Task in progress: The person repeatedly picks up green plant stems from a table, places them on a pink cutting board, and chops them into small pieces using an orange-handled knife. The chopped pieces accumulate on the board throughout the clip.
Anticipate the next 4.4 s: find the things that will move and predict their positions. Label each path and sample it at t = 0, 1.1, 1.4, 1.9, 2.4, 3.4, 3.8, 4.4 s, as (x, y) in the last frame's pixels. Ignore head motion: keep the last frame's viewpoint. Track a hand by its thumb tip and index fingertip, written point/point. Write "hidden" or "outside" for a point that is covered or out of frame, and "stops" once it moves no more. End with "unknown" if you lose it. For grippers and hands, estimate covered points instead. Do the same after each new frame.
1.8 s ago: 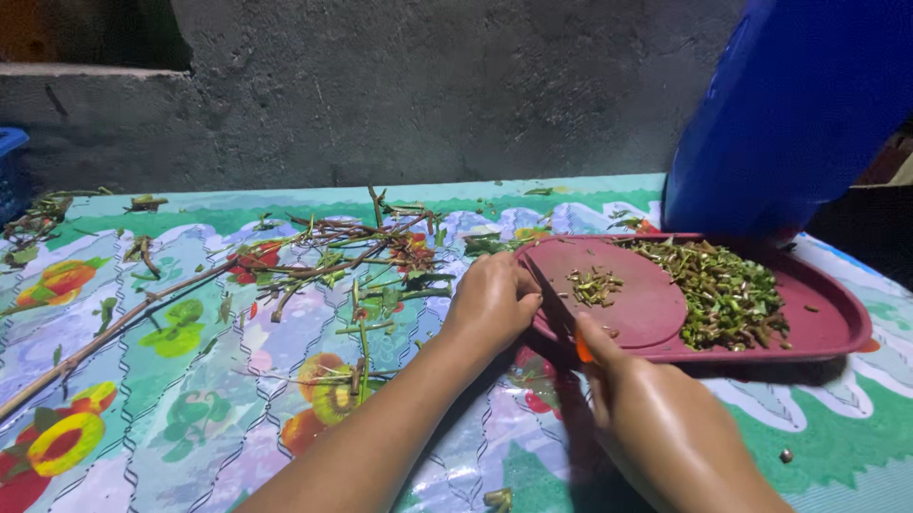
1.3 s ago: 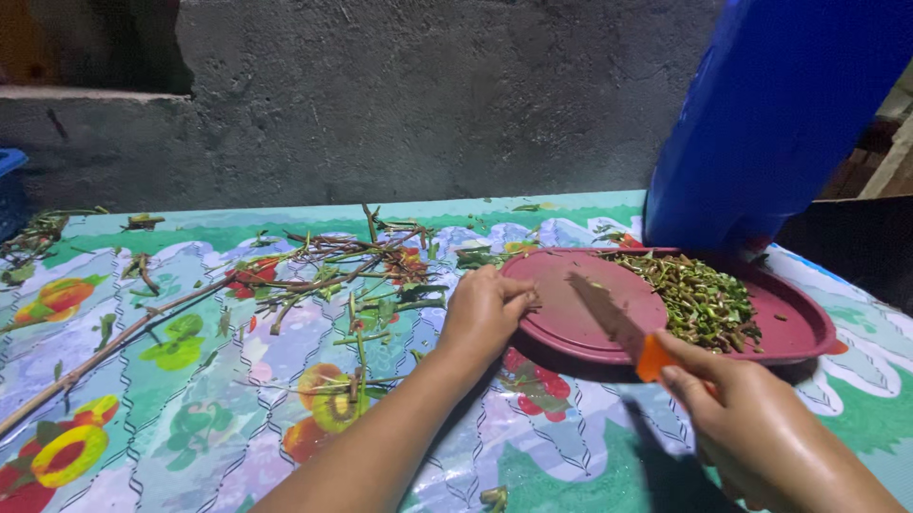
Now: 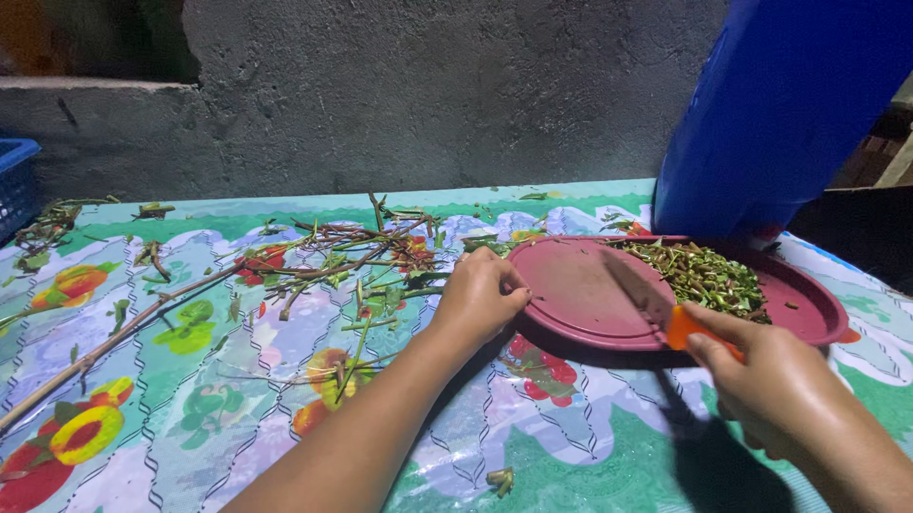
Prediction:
orange-handled knife: (671, 318) (618, 277) (592, 275) (565, 257) (557, 285) stops
small bunch of green stems: hidden hidden hidden hidden hidden (372, 297) (410, 297) (407, 293)
left hand: (524, 296)/(518, 289) (516, 285)/(506, 287) (435, 230)/(431, 232) (301, 284)/(305, 268) (312, 298)/(308, 285) (339, 301)/(339, 296) (381, 307)/(383, 300) (398, 313)/(399, 301)
right hand: (698, 347)/(689, 317) (636, 297)/(657, 260) (598, 304)/(609, 289) (482, 308)/(503, 270) (389, 336)/(349, 321) (417, 336)/(425, 328) (429, 347)/(438, 338) (418, 307)/(414, 296)

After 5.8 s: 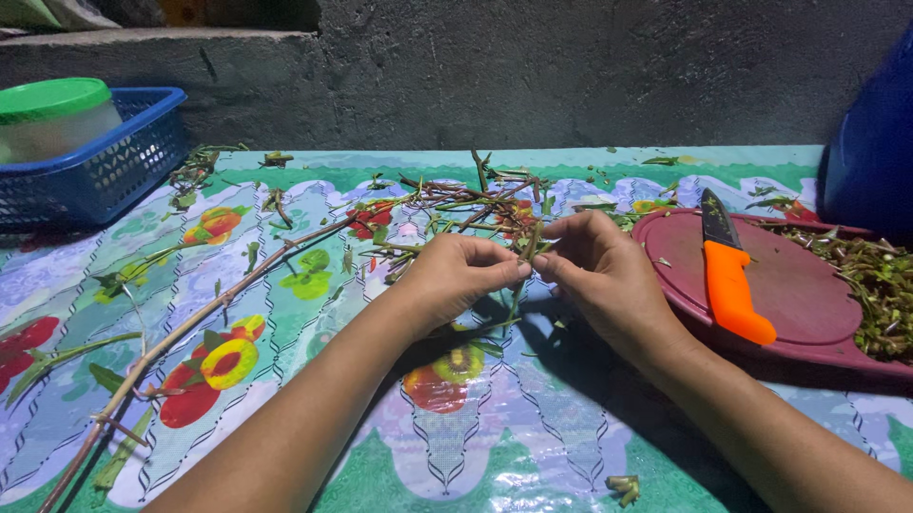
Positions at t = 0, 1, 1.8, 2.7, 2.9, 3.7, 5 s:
left hand: (525, 272)/(520, 277) (534, 282)/(531, 283) (417, 257)/(423, 246) (521, 251)/(518, 253) (519, 251)/(521, 262) (469, 285)/(455, 280) (534, 265)/(533, 250)
right hand: (542, 257)/(547, 237) (541, 260)/(532, 263) (549, 246)/(548, 257) (537, 266)/(525, 267) (538, 270)/(528, 265) (538, 266)/(535, 267) (552, 258)/(536, 263)

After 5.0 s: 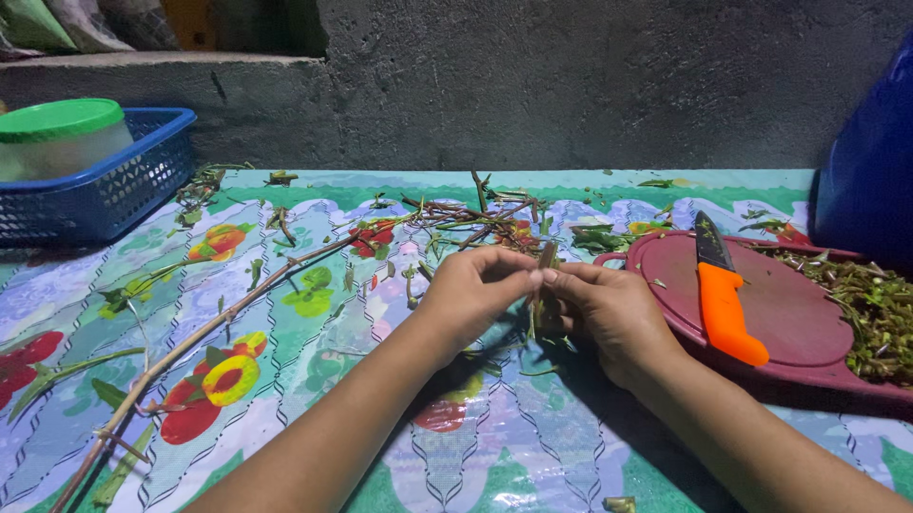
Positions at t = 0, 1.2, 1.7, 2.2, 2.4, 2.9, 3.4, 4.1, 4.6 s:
orange-handled knife: (718, 286) (718, 286) (718, 286) (744, 281) (762, 278) (780, 277) stops
small bunch of green stems: (541, 285) (532, 270) (528, 268) (615, 262) (676, 275) (730, 286) (705, 284) stops
left hand: (535, 284)/(534, 269) (536, 279)/(537, 253) (537, 276)/(526, 263) (615, 277)/(621, 254) (667, 292)/(672, 273) (723, 296)/(712, 267) (538, 295)/(532, 286) (527, 302)/(521, 292) (498, 245)/(501, 238)
right hand: (552, 277)/(537, 281) (549, 262)/(509, 280) (552, 256)/(520, 290) (716, 313)/(756, 273) (765, 312)/(813, 282) (786, 314)/(820, 261) (776, 308)/(806, 258) (767, 297)/(759, 281) (767, 301)/(758, 285)

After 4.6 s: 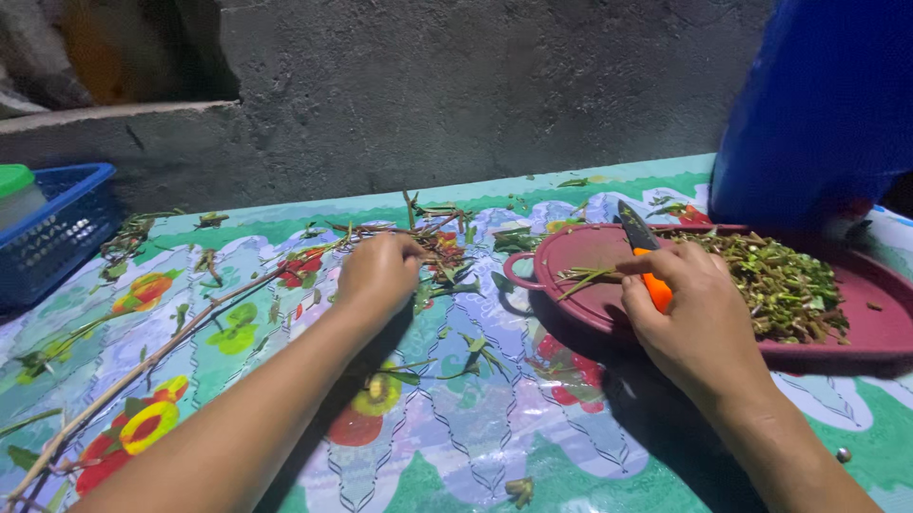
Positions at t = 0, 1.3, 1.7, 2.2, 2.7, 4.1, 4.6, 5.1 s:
orange-handled knife: (651, 264) (675, 254) (676, 266) (675, 269) (661, 268) (682, 295) (667, 304) (656, 324)
small bunch of green stems: (588, 276) (614, 272) (620, 272) (617, 278) (614, 277) (603, 273) (600, 277) (596, 279)
left hand: (415, 263)/(419, 256) (606, 257)/(603, 253) (617, 274)/(597, 280) (602, 276)/(584, 275) (605, 285)/(596, 278) (602, 282)/(591, 277) stops
right hand: (630, 285)/(626, 272) (693, 275)/(699, 288) (666, 296)/(707, 277) (667, 301)/(704, 275) (661, 299)/(699, 280) (687, 348)/(709, 309) (691, 355)/(691, 315) (688, 396)/(693, 336)

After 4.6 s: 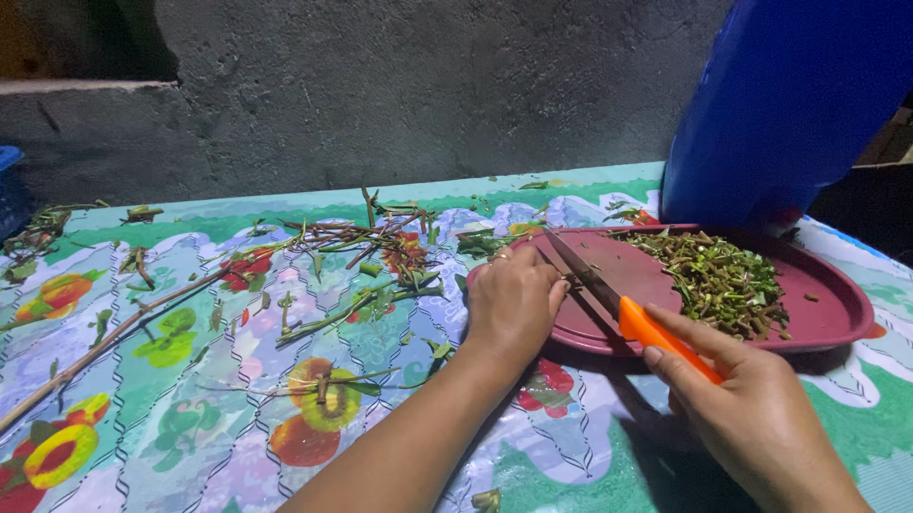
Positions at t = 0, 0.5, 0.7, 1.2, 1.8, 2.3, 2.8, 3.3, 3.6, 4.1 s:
orange-handled knife: (628, 309) (617, 328) (625, 328) (629, 339) (614, 320) (633, 333) (641, 343) (596, 309) (627, 338) (633, 340)
right hand: (650, 359)/(649, 320) (647, 398)/(650, 340) (650, 393)/(660, 338) (657, 394)/(661, 347) (625, 356)/(626, 314) (655, 373)/(659, 325) (675, 398)/(673, 341) (623, 355)/(622, 315) (664, 395)/(659, 353) (671, 396)/(677, 352)

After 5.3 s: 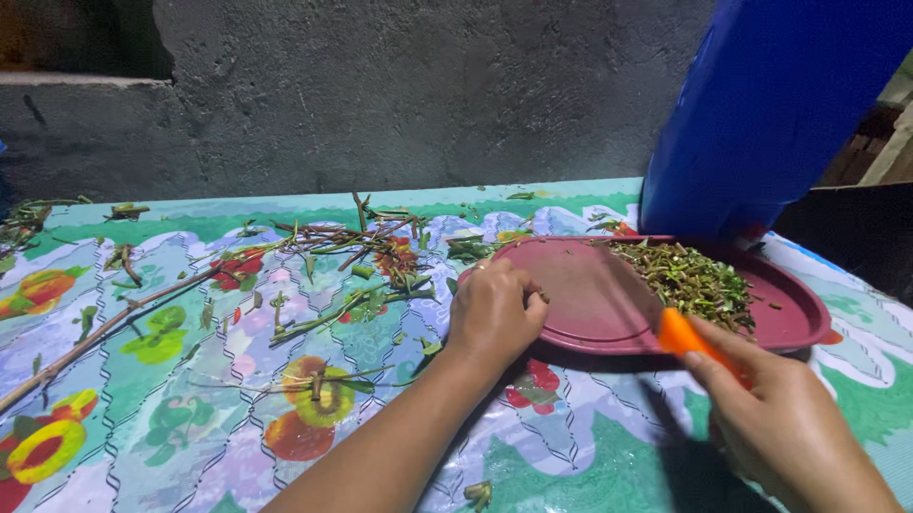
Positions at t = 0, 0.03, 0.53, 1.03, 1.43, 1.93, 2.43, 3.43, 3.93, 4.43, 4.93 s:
orange-handled knife: (668, 322) (656, 322) (607, 349) (568, 325) (559, 317) (684, 325) (650, 326) (619, 328) (643, 337) (639, 344) (613, 318)
small bunch of green stems: (542, 296) (541, 296) (540, 294) (526, 293) (529, 291) (581, 283) (586, 283) (572, 289) (579, 284) (578, 290) (569, 281)
left hand: (537, 295)/(533, 294) (536, 296)/(533, 294) (533, 296)/(528, 292) (528, 295)/(524, 290) (525, 295)/(521, 290) (575, 281)/(575, 277) (577, 289)/(572, 283) (566, 288)/(565, 283) (564, 283)/(567, 280) (567, 292)/(567, 282) (557, 283)/(560, 276)
right hand: (688, 363)/(689, 330) (681, 362)/(680, 331) (635, 397)/(636, 360) (581, 361)/(584, 320) (571, 355)/(581, 325) (707, 366)/(702, 329) (678, 379)/(674, 347) (637, 372)/(631, 328) (672, 381)/(671, 339) (668, 389)/(665, 350) (632, 352)/(630, 316)

